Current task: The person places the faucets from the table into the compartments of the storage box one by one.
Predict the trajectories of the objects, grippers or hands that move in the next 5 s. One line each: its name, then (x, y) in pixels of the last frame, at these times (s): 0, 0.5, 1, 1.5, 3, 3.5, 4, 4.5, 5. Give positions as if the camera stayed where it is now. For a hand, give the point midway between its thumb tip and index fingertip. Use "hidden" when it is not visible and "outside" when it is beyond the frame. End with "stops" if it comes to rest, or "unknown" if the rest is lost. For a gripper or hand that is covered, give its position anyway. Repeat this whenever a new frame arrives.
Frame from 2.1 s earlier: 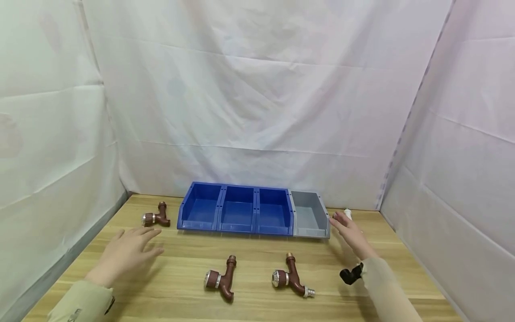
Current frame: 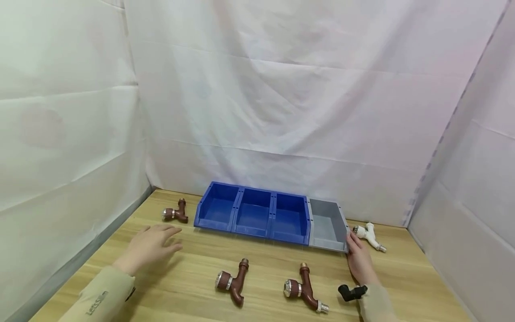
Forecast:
left hand: (179, 239) (178, 231) (177, 224) (176, 219) (174, 214) (178, 213) stops

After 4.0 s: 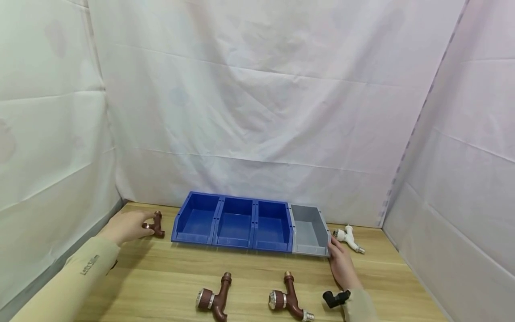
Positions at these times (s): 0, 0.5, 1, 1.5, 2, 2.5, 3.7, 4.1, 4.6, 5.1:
left hand: (152, 227) (152, 230) (153, 231) (153, 232) (152, 229) (152, 229) (162, 236) stops

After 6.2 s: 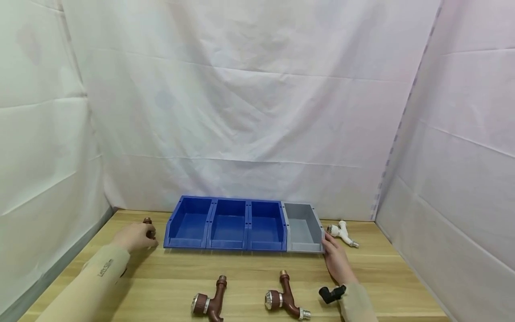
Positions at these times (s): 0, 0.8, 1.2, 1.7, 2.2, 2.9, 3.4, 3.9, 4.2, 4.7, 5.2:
brown faucet with chrome trim: (149, 230) (146, 227) (146, 228) (146, 227) (144, 224) (142, 222) (142, 221) (144, 221) stops
left hand: (153, 241) (151, 237) (151, 238) (150, 236) (148, 234) (148, 232) (148, 234) (149, 232) stops

